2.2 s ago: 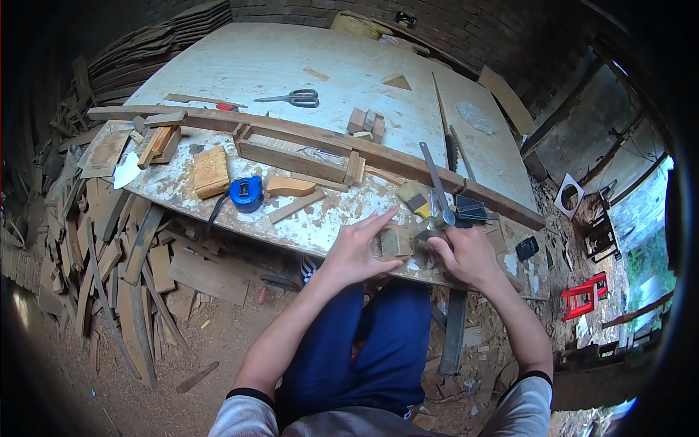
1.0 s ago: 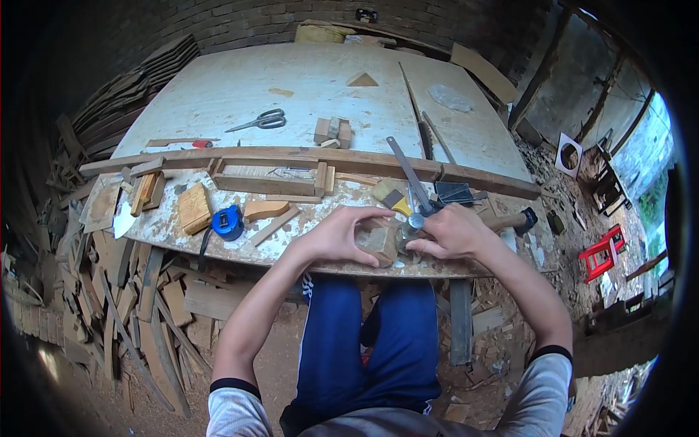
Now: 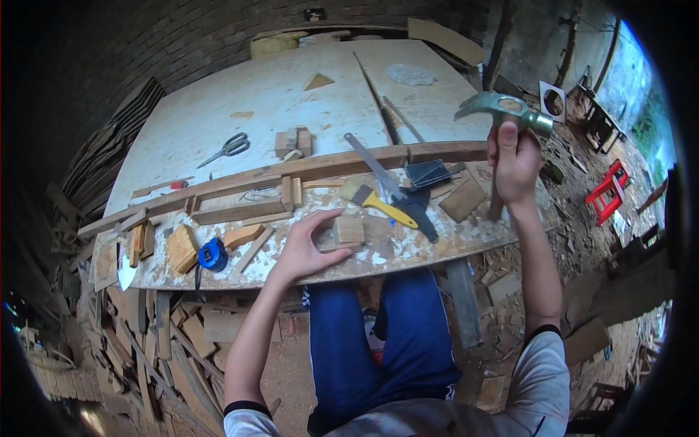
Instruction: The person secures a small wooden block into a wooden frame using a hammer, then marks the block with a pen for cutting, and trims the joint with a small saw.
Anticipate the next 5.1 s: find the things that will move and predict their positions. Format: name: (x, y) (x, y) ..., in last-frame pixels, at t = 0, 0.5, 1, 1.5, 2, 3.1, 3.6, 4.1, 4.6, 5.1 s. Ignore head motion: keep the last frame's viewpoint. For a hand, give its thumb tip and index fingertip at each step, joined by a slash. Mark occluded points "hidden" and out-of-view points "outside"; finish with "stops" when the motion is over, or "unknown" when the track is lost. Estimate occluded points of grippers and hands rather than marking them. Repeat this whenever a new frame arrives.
claw hammer with wooden handle: (506, 142) (523, 151) (476, 172) (407, 208) (404, 214) (465, 193) (464, 203) stops
small wooden block in a frame of strips: (348, 231) (350, 231) (349, 230) (349, 228) (348, 228) (339, 230) (327, 230) (323, 233) (318, 232) (319, 229)
blue ballpoint pen: (392, 215) (392, 215) (392, 215) (392, 215) (392, 215) (392, 215) (382, 209) (363, 188) (339, 191) (348, 215)
left hand: (349, 253)/(342, 212) (350, 254)/(343, 213) (344, 244)/(342, 212) (344, 242)/(346, 216) (341, 240)/(341, 215) (338, 258)/(309, 196) (349, 257)/(304, 197) (334, 256)/(296, 198) (333, 257)/(282, 194) (338, 262)/(296, 195)
right hand: (503, 122)/(492, 141) (504, 161)/(498, 160) (454, 188)/(444, 185) (404, 217)/(391, 216) (406, 216)/(390, 218) (474, 219)/(475, 189) (392, 209)/(399, 203) (371, 194)/(385, 195) (356, 214)/(343, 209) (356, 224)/(353, 216)

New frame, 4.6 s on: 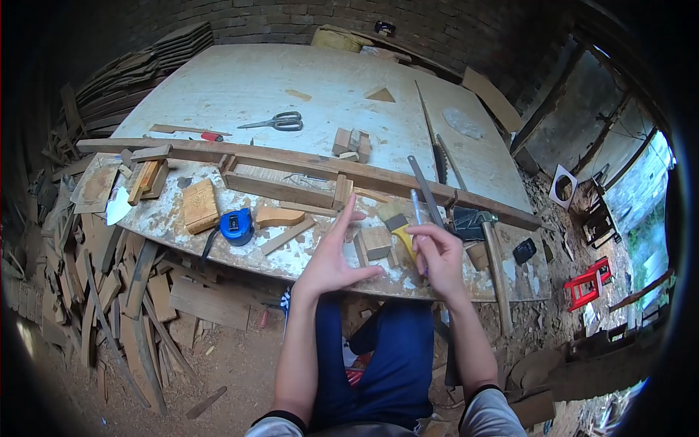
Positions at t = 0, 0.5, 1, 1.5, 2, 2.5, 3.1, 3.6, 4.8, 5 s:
blue ballpoint pen: (417, 212) (417, 235) (415, 251) (421, 232) (415, 238) (414, 237) (415, 236) (416, 237) stops
left hand: (381, 271)/(352, 193) (382, 277)/(364, 199) (382, 283)/(371, 206) (382, 282)/(371, 208) (380, 278)/(371, 209) (381, 279)/(372, 210) (381, 278)/(373, 210) (381, 277)/(373, 210) (375, 280)/(378, 217) (376, 279)/(378, 216)
right hand: (419, 237)/(407, 228) (418, 247)/(411, 238) (402, 253)/(402, 233) (402, 238)/(399, 240) (388, 246)/(390, 249) (386, 246)/(388, 248) (387, 247)/(389, 249) (387, 246)/(389, 248) (390, 252)/(388, 256) (389, 252)/(388, 255)

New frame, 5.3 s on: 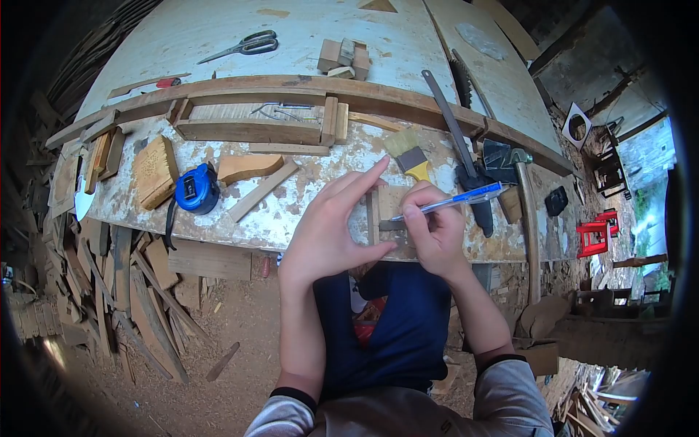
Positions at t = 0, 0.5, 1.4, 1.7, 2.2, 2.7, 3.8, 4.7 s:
right hand: (402, 208)/(403, 210) (406, 207)/(404, 211) (411, 201)/(409, 206) (409, 200)/(408, 205) (407, 201)/(408, 205) (408, 201)/(407, 205) (418, 202)/(414, 204) (414, 201)/(411, 203)

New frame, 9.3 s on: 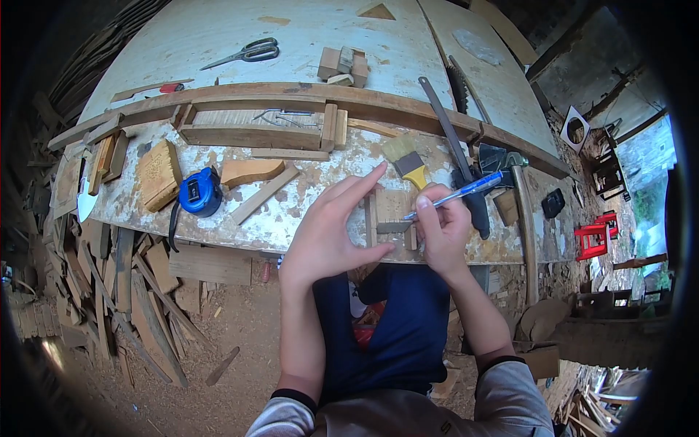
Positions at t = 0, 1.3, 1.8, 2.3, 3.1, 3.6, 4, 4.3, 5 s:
blue ballpoint pen: (453, 197) (456, 195) (456, 195) (456, 196) (459, 194) (460, 195) (460, 197) (463, 199) (471, 205)
left hand: (384, 247)/(385, 163) (382, 245)/(384, 165) (384, 245)/(385, 165) (382, 245)/(384, 166) (385, 244)/(385, 164) (380, 233)/(376, 155) (378, 230)/(377, 155) (377, 231)/(374, 155) (375, 227)/(348, 142)
right hand: (416, 201)/(414, 207) (420, 198)/(418, 203) (421, 198)/(417, 202) (421, 197)/(417, 202) (425, 197)/(421, 202) (425, 197)/(421, 202) (423, 197)/(420, 202) (426, 195)/(421, 198) (440, 186)/(427, 177)

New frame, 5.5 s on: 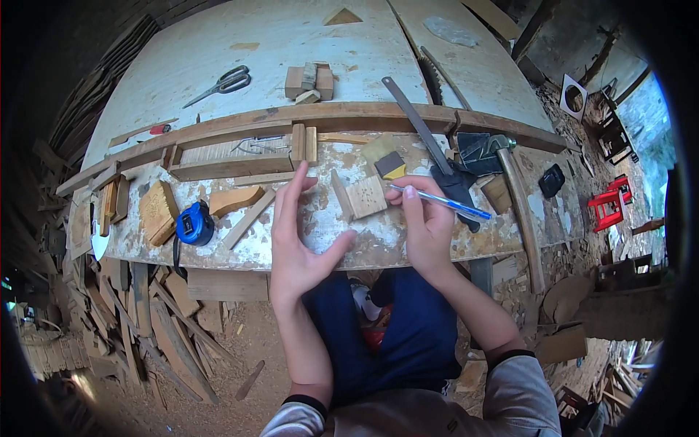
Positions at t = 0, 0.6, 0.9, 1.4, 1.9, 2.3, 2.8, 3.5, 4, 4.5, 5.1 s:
small wooden block in a frame of strips: (365, 198) (360, 212) (361, 220) stops
blue ballpoint pen: (440, 201) (426, 230) (416, 243) stops
left hand: (355, 237)/(302, 164) (358, 235)/(335, 169) (358, 241)/(340, 174) stops
right hand: (405, 189)/(395, 183) (384, 231)/(384, 225) (376, 240)/(378, 237) stops

